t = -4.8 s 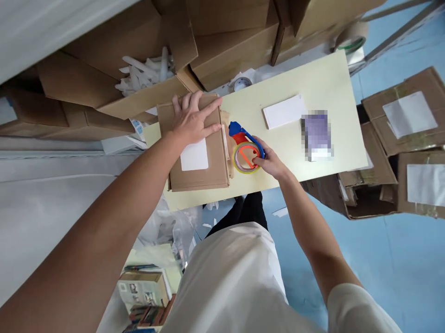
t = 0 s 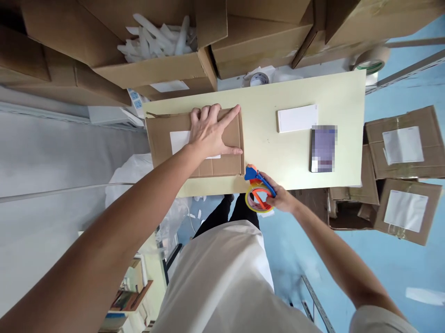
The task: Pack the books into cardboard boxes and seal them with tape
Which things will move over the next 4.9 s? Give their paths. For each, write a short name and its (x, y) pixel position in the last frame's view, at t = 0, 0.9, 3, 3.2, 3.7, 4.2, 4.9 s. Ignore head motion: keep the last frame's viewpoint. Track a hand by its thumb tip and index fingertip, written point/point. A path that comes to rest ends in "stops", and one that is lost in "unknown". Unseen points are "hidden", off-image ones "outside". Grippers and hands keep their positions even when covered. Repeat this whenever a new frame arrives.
small brown cardboard box: (195, 144) (201, 141) (224, 151) (218, 147) (211, 148) (208, 151) (208, 151)
blue and orange tape dispenser: (259, 191) (267, 217) hidden hidden hidden hidden hidden
stack of white labels: (297, 118) (297, 118) (297, 118) (297, 118) (297, 118) (287, 119) (292, 104)
left hand: (239, 154)/(235, 107) (199, 132)/(177, 98) (174, 158)/(171, 145) (198, 175)/(201, 165) (258, 141)/(257, 136) (292, 101)/(287, 97) (284, 111)/(279, 102)
right hand: (264, 200)/(257, 172) (285, 236)/(275, 198) (270, 154)/(265, 144) (242, 172)/(244, 161) (293, 139)/(293, 129) (272, 132)/(287, 118) (292, 124)/(287, 129)

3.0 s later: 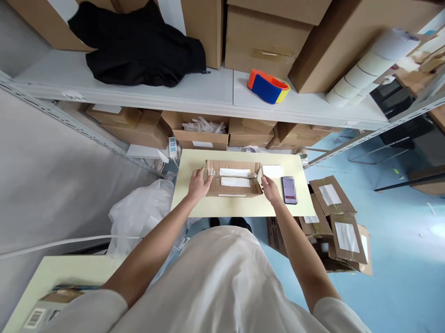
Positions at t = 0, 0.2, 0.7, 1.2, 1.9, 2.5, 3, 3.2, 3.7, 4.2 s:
stack of white labels: (273, 171) (273, 171) (273, 171) (267, 170) (269, 162) (273, 158) (272, 160) (272, 161) stops
left hand: (211, 175)/(207, 169) (225, 184)/(224, 181) (257, 169)/(256, 169) (269, 159)/(267, 157) (266, 163)/(263, 160) (274, 162)/(272, 156) (270, 155)/(266, 152) (269, 151)/(266, 150) (275, 150)/(274, 143) (270, 151)/(270, 154)
right hand: (262, 176)/(258, 176) (249, 184)/(249, 181) (271, 178)/(271, 174) (259, 176)/(267, 170) (270, 173)/(267, 176) (275, 158)/(273, 161) (274, 166)/(271, 171) (273, 166)/(268, 168) (271, 157)/(269, 159) (269, 162)/(267, 161)

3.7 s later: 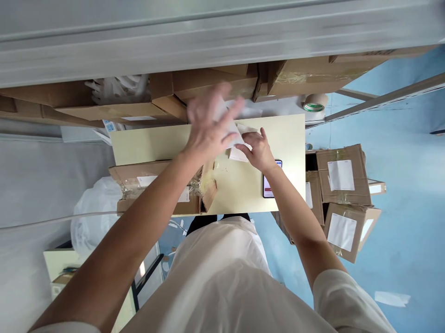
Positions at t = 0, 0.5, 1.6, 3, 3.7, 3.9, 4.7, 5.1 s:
white adhesive label: (233, 130) (233, 137) (177, 208) (101, 299) (115, 283) (129, 266) (162, 248) (128, 239)
white label backing paper: hidden hidden hidden hidden (90, 274) (83, 260) hidden hidden
left hand: (237, 134)/(237, 118) (233, 133)/(234, 139) (159, 182)/(168, 162) (90, 312)/(120, 291) (51, 279)/(86, 260) (41, 261)/(71, 247) (64, 91)/(75, 92) (66, 142)/(65, 124)
right hand: (237, 144)/(237, 144) (237, 148)/(236, 145) (191, 200)/(201, 188) (90, 323)/(102, 310) (136, 296)/(148, 287) (146, 285)/(154, 279) (172, 261)/(172, 260) (135, 249)/(141, 248)

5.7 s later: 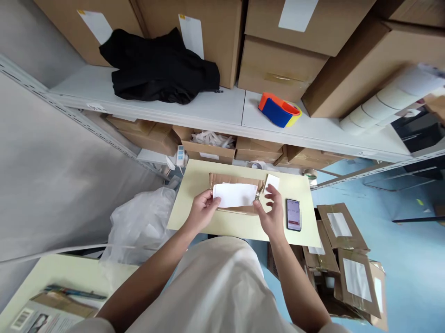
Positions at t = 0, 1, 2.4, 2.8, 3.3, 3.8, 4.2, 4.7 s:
small brown cardboard box: (235, 192) (236, 193) (233, 195) (240, 207) (374, 258) outside outside hidden
white adhesive label: (235, 194) (235, 193) (236, 193) (241, 203) (361, 252) outside hidden hidden
left hand: (222, 198)/(222, 198) (224, 192)/(216, 181) (220, 196)/(213, 189) (225, 199)/(217, 194) (341, 229)/(330, 212) (393, 270)/(398, 254) (315, 244)/(310, 237) (196, 245)/(197, 239)
right hand: (256, 201)/(263, 191) (250, 194)/(250, 187) (258, 197)/(265, 195) (263, 208)/(263, 210) (398, 293)/(387, 280) (414, 332)/outside (360, 281)/(360, 269) (232, 238)/(230, 226)

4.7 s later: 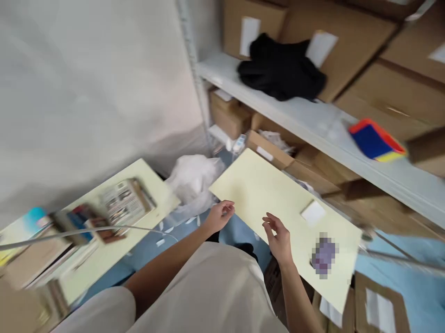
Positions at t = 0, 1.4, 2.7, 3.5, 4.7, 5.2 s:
blue and yellow children's book: (24, 227) (24, 227) (96, 207) (265, 217) (281, 201) (293, 202)
left hand: (234, 209)/(235, 206) (26, 254)/(14, 251) (63, 222)/(84, 220) (249, 222)/(245, 221) (266, 197)/(268, 198) (278, 204)/(273, 202)
right hand: (265, 223)/(265, 215) (77, 231)/(57, 227) (98, 203)/(118, 181) (285, 215)/(280, 215) (297, 195)/(297, 195) (316, 205)/(310, 203)

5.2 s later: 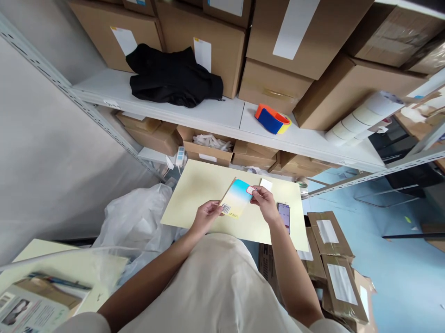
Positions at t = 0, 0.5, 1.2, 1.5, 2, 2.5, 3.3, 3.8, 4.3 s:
blue and yellow children's book: (236, 197) (241, 203) (245, 200) (236, 204) (217, 193) (205, 192) (196, 171) stops
left hand: (224, 207)/(223, 205) (227, 213)/(225, 212) (218, 197)/(223, 195) (225, 206)/(223, 204) (204, 194)/(206, 194) (199, 202)/(200, 196) (190, 181)/(191, 174) (190, 182)/(191, 175) (183, 186)/(183, 183)
right hand: (253, 191)/(251, 190) (256, 196)/(254, 192) (253, 184)/(249, 182) (238, 187)/(237, 181) (231, 197)/(231, 190) (214, 200)/(216, 201) (203, 179)/(202, 177) (203, 178)/(202, 177) (205, 193)/(210, 190)

